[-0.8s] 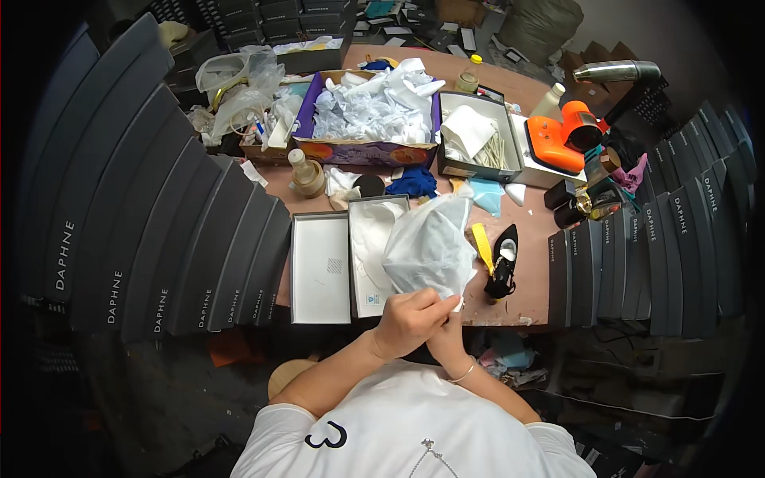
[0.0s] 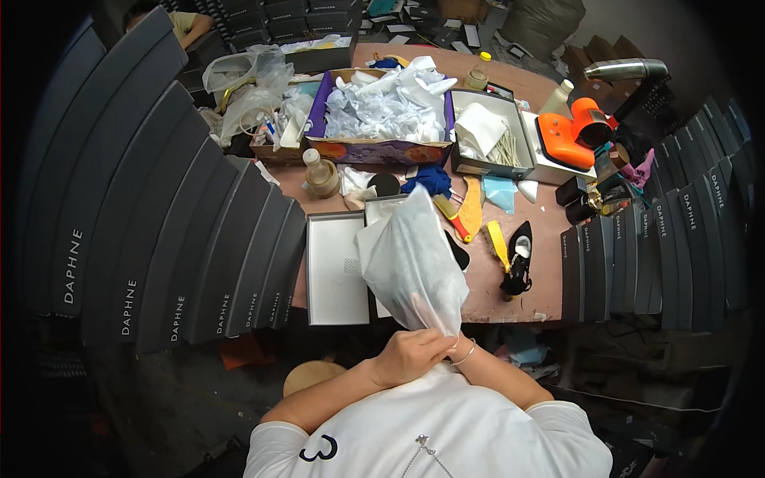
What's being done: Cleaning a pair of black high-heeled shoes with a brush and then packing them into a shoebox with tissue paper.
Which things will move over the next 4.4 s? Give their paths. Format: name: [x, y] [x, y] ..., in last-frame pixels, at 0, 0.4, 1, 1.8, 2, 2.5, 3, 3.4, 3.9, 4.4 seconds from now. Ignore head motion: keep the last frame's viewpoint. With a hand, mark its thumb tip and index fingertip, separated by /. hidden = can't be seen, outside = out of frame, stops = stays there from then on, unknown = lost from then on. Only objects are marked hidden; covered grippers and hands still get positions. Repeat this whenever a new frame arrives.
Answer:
white dust bag with a shoe inside: [412, 263] [349, 250] [518, 273] [386, 252] stops
white dust bag: [380, 215] [380, 215] [415, 237] [398, 209] [396, 213] [373, 212] [332, 223] [361, 229] [377, 204] [421, 218]
black high-heeled shoe: [518, 261] [518, 261] [518, 261] [518, 261] [524, 256] [456, 282] [380, 290] [430, 263] [445, 269] [436, 247]
left hand: [439, 354]/[445, 330] [340, 286]/[345, 275] [407, 219]/[403, 208] [369, 271]/[375, 253] [388, 269]/[381, 246] [374, 269]/[372, 234] [329, 277]/[342, 236] [331, 270]/[348, 249] [401, 275]/[410, 258] [441, 300]/[451, 286]
right hand: [422, 303]/[416, 281] [395, 314]/[397, 272] [520, 289]/[515, 279] [485, 285]/[510, 260] [505, 286]/[533, 264] [507, 302]/[478, 281] [425, 330]/[403, 300] [462, 251]/[432, 255] [476, 262]/[445, 261] [447, 277]/[438, 264]

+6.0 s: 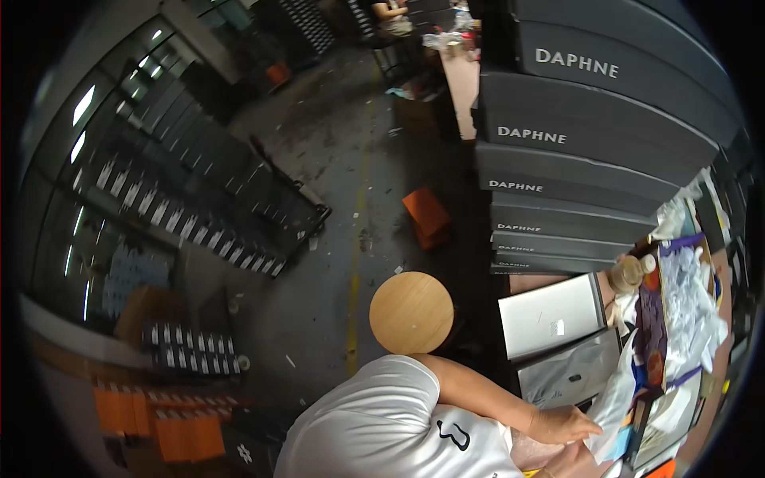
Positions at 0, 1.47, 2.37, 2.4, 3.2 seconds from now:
white dust bag: [612, 400] [583, 405] [564, 377] stops
grey shoebox lid: [551, 315] [551, 315] [551, 315] [551, 315] [566, 319]
black oval sponge: [582, 415] [582, 415] [582, 415] [582, 415] [621, 401]
left hand: [579, 437]/[597, 430] [576, 388]/[585, 380] [529, 387]/[529, 384] [527, 388]/[528, 385] [524, 342]/[520, 335]
right hand: [600, 408]/[610, 397] [576, 413]/[598, 411] [583, 379]/[605, 361] [583, 378]/[602, 360] [601, 408]/[625, 410]

